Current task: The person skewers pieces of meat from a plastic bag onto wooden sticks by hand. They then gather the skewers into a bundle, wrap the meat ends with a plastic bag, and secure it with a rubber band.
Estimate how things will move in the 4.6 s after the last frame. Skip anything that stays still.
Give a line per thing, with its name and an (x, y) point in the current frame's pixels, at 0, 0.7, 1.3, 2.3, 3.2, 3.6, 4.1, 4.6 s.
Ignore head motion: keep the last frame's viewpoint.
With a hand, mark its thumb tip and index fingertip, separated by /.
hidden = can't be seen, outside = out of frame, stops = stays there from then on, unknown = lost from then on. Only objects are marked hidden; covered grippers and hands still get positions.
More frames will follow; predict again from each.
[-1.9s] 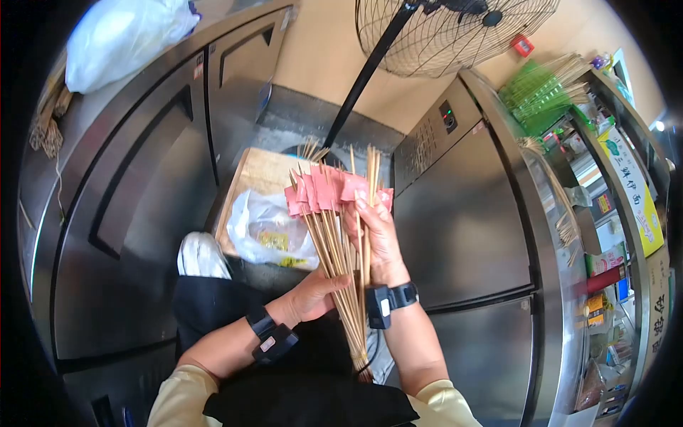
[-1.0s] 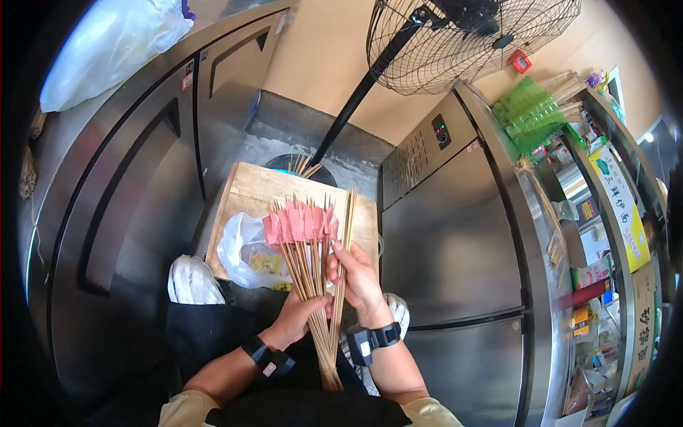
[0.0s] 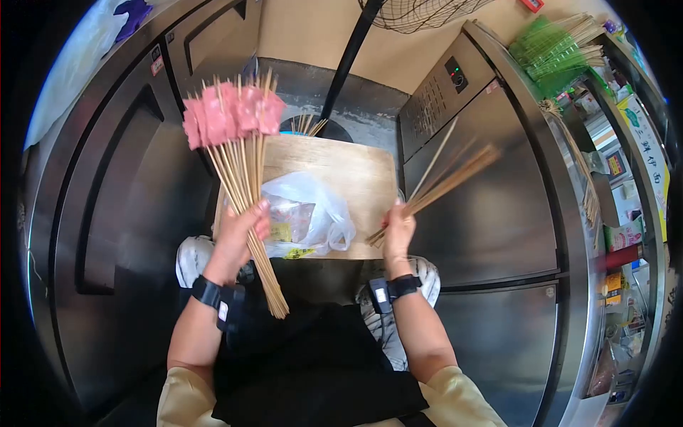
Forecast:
bundle of pink meat skewers: (244, 192) (214, 188) (222, 162) (229, 168) (226, 177) (227, 175) (232, 193) (225, 191)
bunch of bare wooden skewers: (432, 194) (257, 190) (305, 164) hidden (622, 274) (618, 275) hidden hidden
white plastic bag with yellow print: (302, 217) (269, 202) (302, 181) (314, 191) stops
left hand: (266, 205)/(261, 203) (219, 191)/(229, 175) (225, 195)/(235, 187) (234, 206)/(238, 206) (229, 200)/(240, 188) (231, 199)/(239, 188) (245, 202)/(245, 204) (236, 195)/(238, 191)
right hand: (397, 199)/(391, 214) (260, 239)/(270, 211) (321, 205)/(328, 186) unknown

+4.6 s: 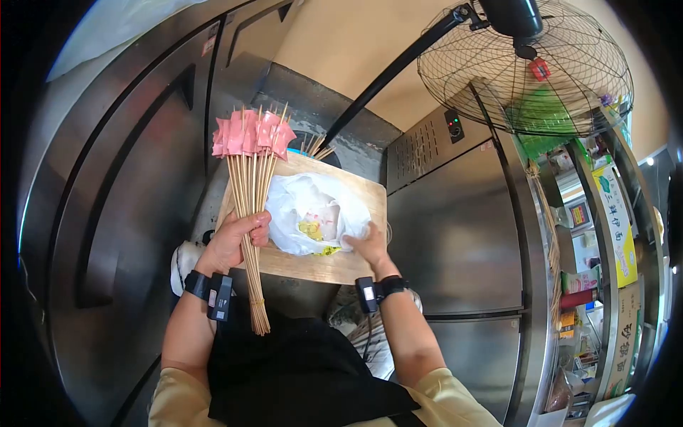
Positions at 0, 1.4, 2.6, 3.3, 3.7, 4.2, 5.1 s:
bundle of pink meat skewers: (251, 208) (287, 204) (356, 281) (343, 288) (344, 262) (325, 266) (372, 286)
white plastic bag with yellow print: (316, 215) (350, 223) (359, 229) (364, 246) (366, 234) (341, 226) (422, 238)
left hand: (264, 216)/(264, 210) (309, 225)/(306, 217) (284, 214)/(289, 209) (356, 291)/(366, 282) (295, 253)/(316, 263) (322, 281)/(326, 289) (331, 280)/(342, 256)
right hand: (349, 238)/(366, 223) (325, 279)/(344, 234) (364, 327)/(362, 307) (350, 319)/(353, 298) (330, 271)/(337, 264) (345, 265)/(353, 250) (395, 273)/(387, 229)

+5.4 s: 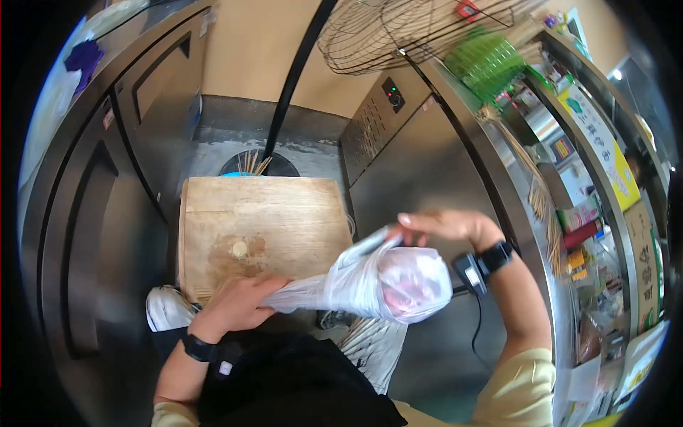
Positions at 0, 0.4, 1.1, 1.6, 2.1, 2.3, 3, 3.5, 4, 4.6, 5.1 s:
bundle of pink meat skewers: (336, 291) (296, 273) (289, 299) (291, 317) (286, 304) (283, 303) (272, 302) (275, 295) (284, 302) (286, 297) (282, 295)
white plastic bag with yellow print: (374, 283) (318, 231) (308, 254) (308, 243) (295, 246) (293, 243) (299, 245) (303, 244) (297, 238) (298, 241) (297, 232)
left hand: (274, 306)/(287, 281) (299, 303)/(297, 296) (261, 270)/(270, 275) (314, 291)/(315, 277) (281, 266)/(294, 271) (271, 268)/(282, 274) (282, 280)/(276, 276) (277, 270)/(281, 275) (282, 280)/(286, 273) (284, 278)/(274, 277) (279, 272)/(281, 265)
right hand: (402, 221)/(395, 238) (345, 288)/(338, 283) (293, 274)/(292, 269) (303, 294)/(300, 289) (299, 272)/(292, 264) (299, 276)/(298, 271) (300, 275)/(291, 270) (300, 274)/(295, 273) (289, 278)/(280, 261) (300, 278)/(297, 273) (288, 267)/(282, 262)

